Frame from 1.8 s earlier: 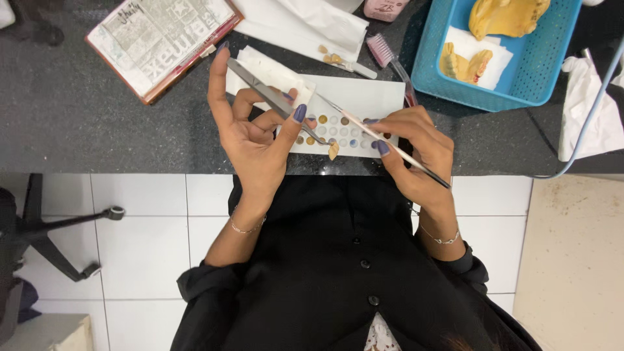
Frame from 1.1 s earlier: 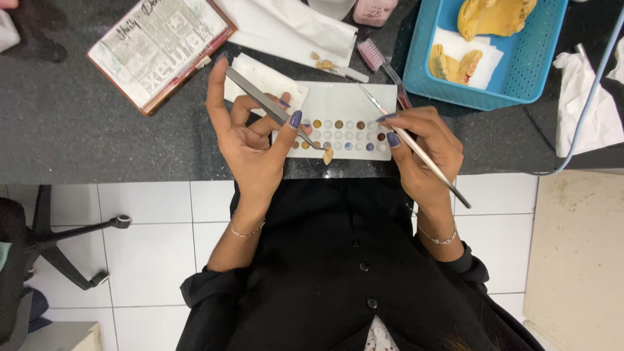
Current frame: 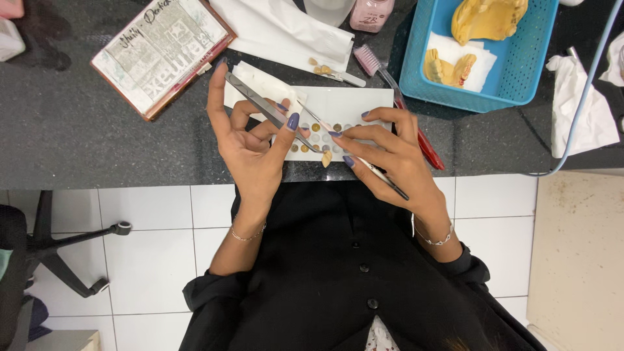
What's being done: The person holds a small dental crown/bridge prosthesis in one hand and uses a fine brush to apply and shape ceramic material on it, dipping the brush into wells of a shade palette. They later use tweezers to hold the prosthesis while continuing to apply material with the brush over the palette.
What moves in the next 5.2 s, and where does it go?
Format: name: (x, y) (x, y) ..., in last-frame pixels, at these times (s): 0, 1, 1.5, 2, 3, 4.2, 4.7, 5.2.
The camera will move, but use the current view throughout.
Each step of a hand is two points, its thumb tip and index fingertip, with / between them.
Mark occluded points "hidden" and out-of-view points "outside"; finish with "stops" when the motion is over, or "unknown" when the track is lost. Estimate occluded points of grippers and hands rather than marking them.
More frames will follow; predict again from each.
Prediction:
fine white brush with black end: (353, 151) (463, 173) (479, 61) (426, 93) (367, 128) (365, 124) (382, 141) (348, 147)
right hand: (352, 163)/(340, 141) (436, 194)/(445, 156) (453, 59)/(451, 39) outside (387, 137)/(383, 129) (386, 135)/(386, 126) (387, 159)/(386, 142) (356, 160)/(346, 145)

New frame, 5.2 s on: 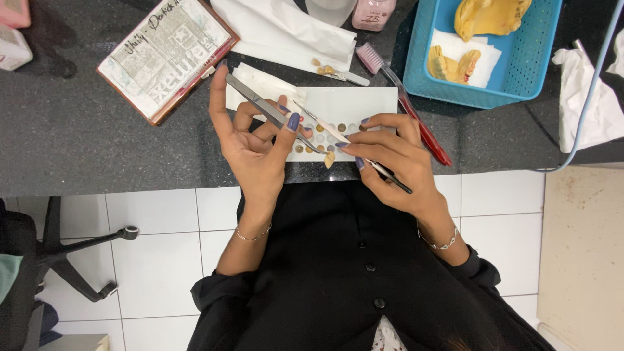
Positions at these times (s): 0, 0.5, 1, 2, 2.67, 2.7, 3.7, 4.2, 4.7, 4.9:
fine white brush with black end: (352, 147) (432, 164) (487, 147) (485, 127) (483, 123) (484, 123) (486, 126) (480, 129) (488, 130) (490, 130)
curved metal tweezers: (272, 114) (275, 116) (279, 117) (284, 116) (283, 116) (283, 116) (285, 115) (281, 114) stops
left hand: (293, 120)/(221, 78) (296, 124)/(227, 82) (300, 128)/(232, 82) (305, 127)/(236, 80) (304, 126)/(237, 80) (304, 126)/(237, 80) (306, 124)/(240, 79) (301, 125)/(233, 77) stops
right hand: (361, 160)/(351, 145) (412, 149)/(428, 141) (406, 139)/(398, 141) (399, 130)/(396, 141) stops

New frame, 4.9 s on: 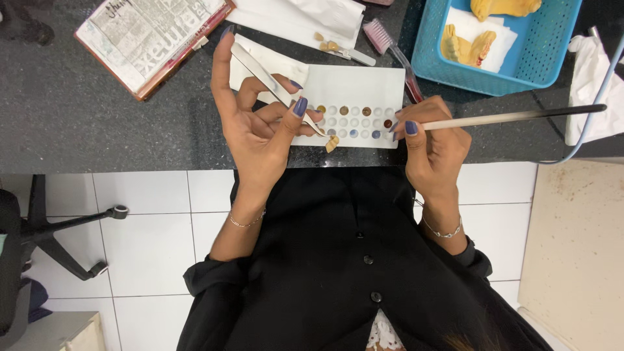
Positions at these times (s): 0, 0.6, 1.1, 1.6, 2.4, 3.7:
fine white brush with black end: (497, 119) (432, 175) (423, 200) (422, 200) (421, 201) (416, 201)
right hand: (406, 118)/(401, 127) (379, 159)/(378, 151) (374, 189)/(374, 176) (371, 189)/(373, 173) (368, 185)/(371, 170) (366, 188)/(370, 173)

